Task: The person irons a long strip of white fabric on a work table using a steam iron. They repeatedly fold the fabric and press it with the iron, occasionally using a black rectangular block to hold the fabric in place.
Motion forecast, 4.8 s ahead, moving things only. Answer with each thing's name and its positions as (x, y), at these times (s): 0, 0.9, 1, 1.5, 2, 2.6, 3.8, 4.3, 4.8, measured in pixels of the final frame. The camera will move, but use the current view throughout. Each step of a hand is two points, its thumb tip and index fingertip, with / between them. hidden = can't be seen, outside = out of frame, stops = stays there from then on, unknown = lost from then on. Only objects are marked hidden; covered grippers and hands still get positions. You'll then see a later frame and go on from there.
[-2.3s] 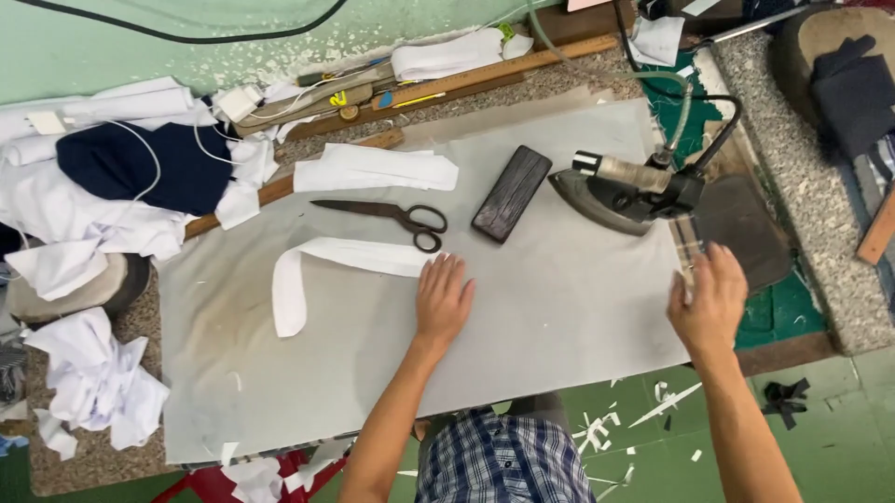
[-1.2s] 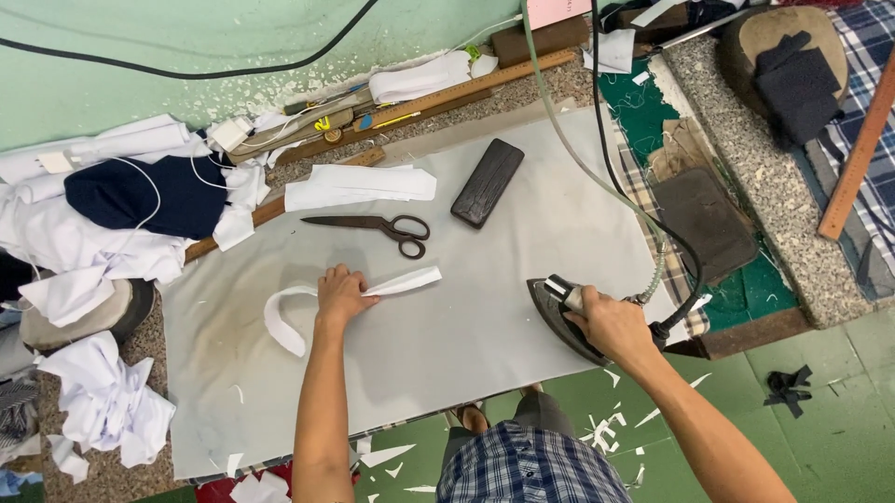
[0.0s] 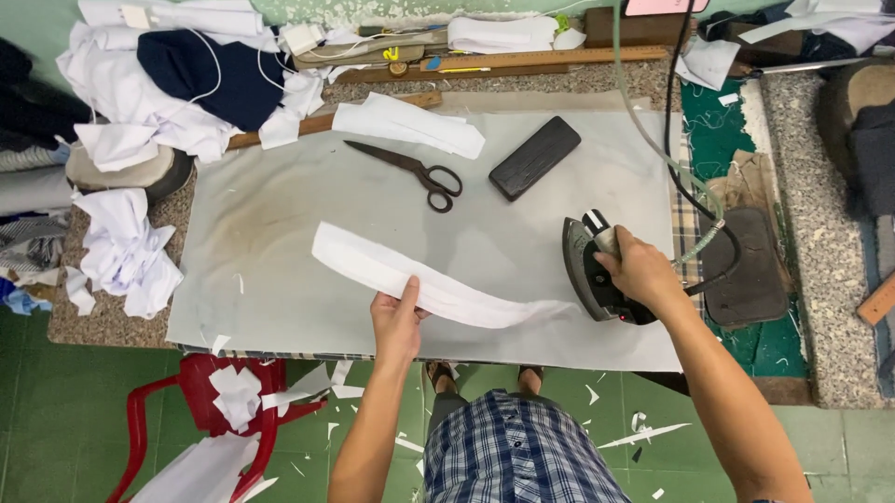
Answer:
long white fabric strip: (427, 289) (387, 299) stops
steam iron: (606, 270) (513, 291) (462, 304) (275, 295) (276, 293) (528, 298) (594, 253) (583, 246) (583, 250)
left hand: (415, 280)/(414, 277) (262, 298)/(229, 286) (256, 296)/(227, 278) (235, 305)/(200, 292) (226, 300)/(192, 291) (460, 321)/(429, 297) (485, 317)/(458, 296) (613, 363)/(605, 327) (386, 314)/(360, 289)
right hand: (595, 259)/(617, 231) (496, 303)/(515, 281) (441, 312)/(461, 293) (247, 298)/(273, 282) (242, 296)/(272, 276) (504, 316)/(518, 293) (583, 250)/(589, 218) (570, 242)/(583, 215) (564, 252)/(588, 229)

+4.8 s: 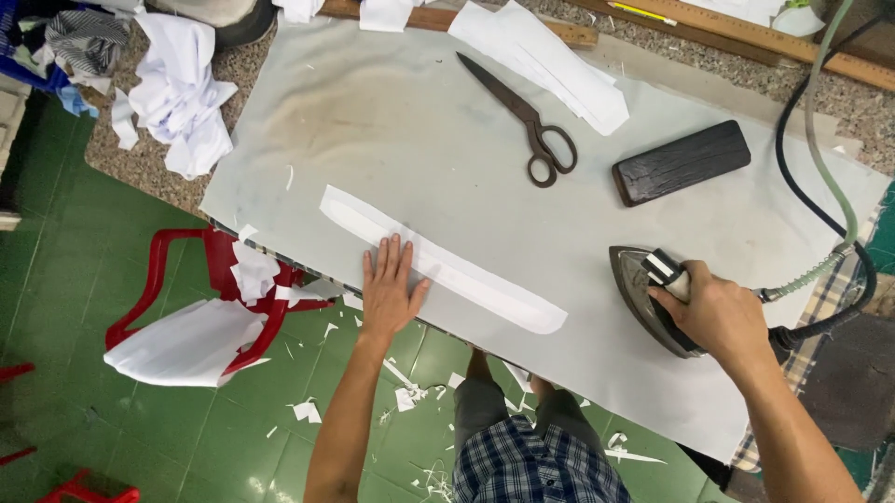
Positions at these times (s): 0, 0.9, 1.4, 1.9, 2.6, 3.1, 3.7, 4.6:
steam iron: (674, 299) (677, 283) (699, 273) (713, 276) (713, 276) (713, 276) (712, 277) (684, 332)
left hand: (427, 280)/(408, 242) (593, 326)/(596, 273) (533, 350)/(509, 303) (561, 353)/(537, 308) (529, 312)/(533, 305) (541, 325)/(545, 307) (549, 344)/(544, 319) (547, 342)/(545, 320)
right hand: (653, 293)/(692, 278) (666, 274)/(697, 261) (678, 255)/(718, 247) (572, 316)/(571, 297) (545, 332)/(539, 308) (573, 342)/(570, 327) (767, 326)/(764, 297) (708, 404)/(721, 349)

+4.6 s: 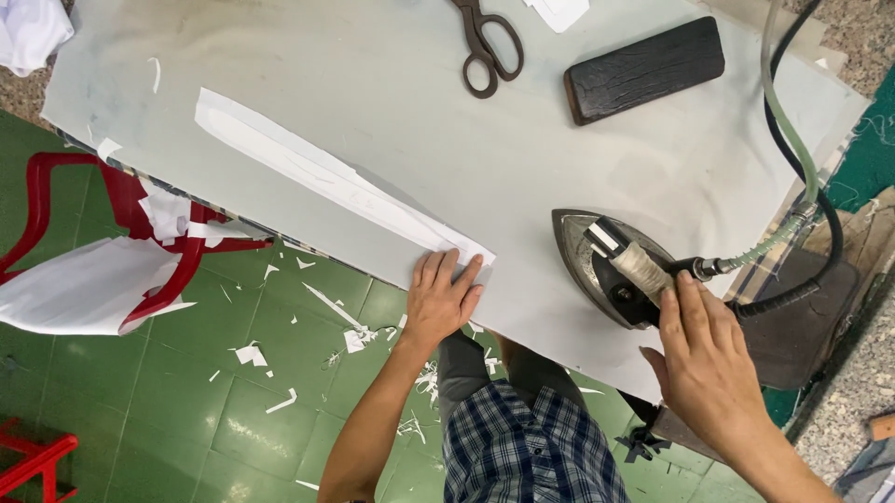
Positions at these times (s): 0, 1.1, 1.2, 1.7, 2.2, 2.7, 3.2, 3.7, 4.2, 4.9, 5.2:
steam iron: (629, 274) (561, 258) (556, 261) (556, 266) (560, 266) (561, 264) (552, 252) (531, 243) (532, 242) (505, 225) (504, 224)
left hand: (479, 284)/(479, 260) (480, 285)/(480, 255) (480, 285)/(481, 255) (476, 282)/(473, 259) (418, 253)/(416, 239) (435, 231)/(443, 215) (458, 263)/(449, 232) (452, 268)/(448, 239) (432, 233)/(434, 210) (427, 254)/(423, 231) (396, 208)/(391, 182)
right hand: (645, 352)/(666, 293) (535, 259)/(558, 221) (522, 265)/(544, 225) (521, 282)/(543, 253) (521, 282)/(543, 254) (515, 286)/(536, 246) (513, 264)/(533, 230) (510, 268)/(517, 244) (510, 268)/(516, 241) (475, 243)/(485, 223) (469, 239)/(483, 220)

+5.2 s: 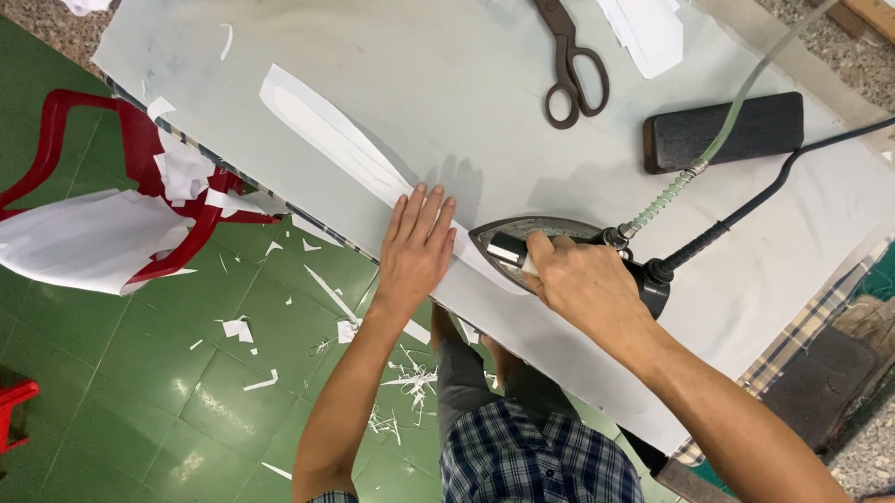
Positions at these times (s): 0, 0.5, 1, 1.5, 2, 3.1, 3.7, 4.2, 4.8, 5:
steam iron: (559, 260) (555, 257) (533, 238) (532, 239) (518, 233) (518, 229) (523, 226) (520, 233) (517, 227) (509, 215)
left hand: (454, 225)/(456, 200) (456, 268)/(455, 229) (452, 272)/(452, 231) (448, 275)/(448, 231) (444, 279)/(445, 234) (377, 192)/(351, 153) (307, 222)/(281, 211) (400, 205)/(426, 184) (428, 240)/(423, 206) (425, 241)/(422, 208)
right hand: (529, 273)/(547, 256) (511, 276)/(536, 236) (489, 252)/(522, 231) (488, 254)/(524, 232) (474, 241)/(507, 223) (473, 252)/(505, 220) (474, 251)/(504, 216) (568, 282)/(535, 261) (487, 254)/(490, 206) (475, 228)/(497, 190)

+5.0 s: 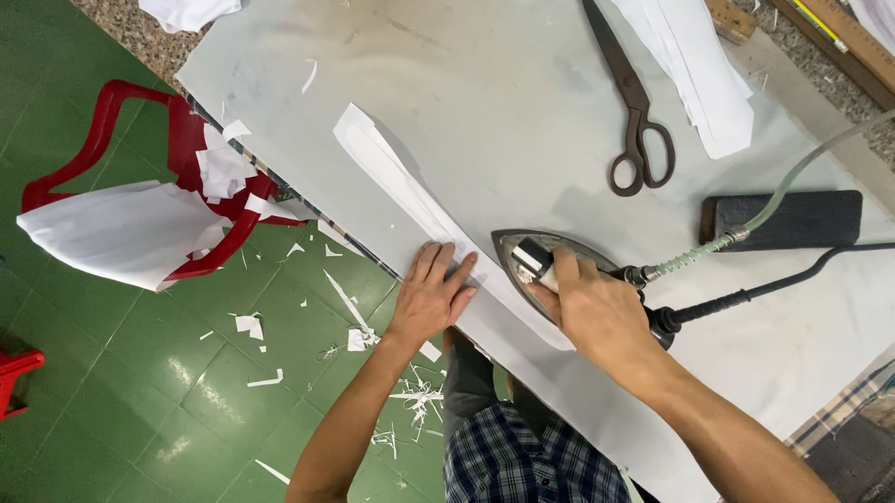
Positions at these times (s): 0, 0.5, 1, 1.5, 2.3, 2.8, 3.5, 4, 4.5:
long white fabric strip: (450, 235) (444, 229) (447, 232) (442, 231) (439, 230) (437, 234) stops
steam iron: (571, 281) (553, 276) (553, 276) (531, 256) (527, 249) (515, 244) (504, 227) stops
left hand: (475, 287)/(476, 254) (471, 278)/(467, 257) (459, 254)/(459, 226) (457, 261)/(454, 232) (448, 246)/(445, 217) (435, 234)/(434, 217) (435, 230)/(431, 204) (426, 196)/(429, 167) (416, 230)/(417, 195)
right hand: (535, 288)/(560, 254) (519, 287)/(541, 268) (520, 285)/(541, 263) (502, 257)/(523, 249) (497, 255)/(521, 245) (486, 249)/(506, 241) (476, 233)/(496, 224) (477, 233)/(494, 225) (509, 304)/(515, 244)

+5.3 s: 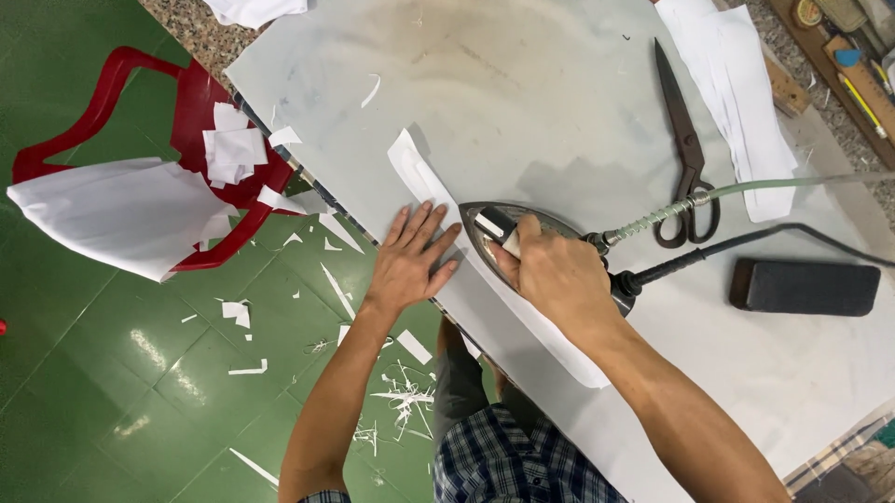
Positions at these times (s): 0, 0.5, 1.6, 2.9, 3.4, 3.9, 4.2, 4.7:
long white fabric strip: (491, 278) (515, 299) (515, 299) (484, 270) (479, 265) (484, 272) stops
steam iron: (537, 256) (550, 272) (550, 272) (526, 230) (518, 232) (516, 229) (519, 233) (524, 236)
black rectangular block: (804, 286) (804, 286) (604, 360) (593, 371) stops
left hand: (458, 260)/(463, 224) (446, 260)/(434, 212) (442, 257)/(427, 212) (446, 238)/(445, 206) (421, 138)/(413, 96) (251, 166)/(225, 178) (311, 207)/(285, 184) (431, 206)/(440, 181)
right hand: (494, 251)/(531, 247) (665, 320)/(675, 302) (601, 400)/(609, 365) (491, 233)/(523, 211) (490, 243)/(511, 222) (482, 237)/(510, 216) (483, 239)/(511, 220) (488, 243)/(514, 215)

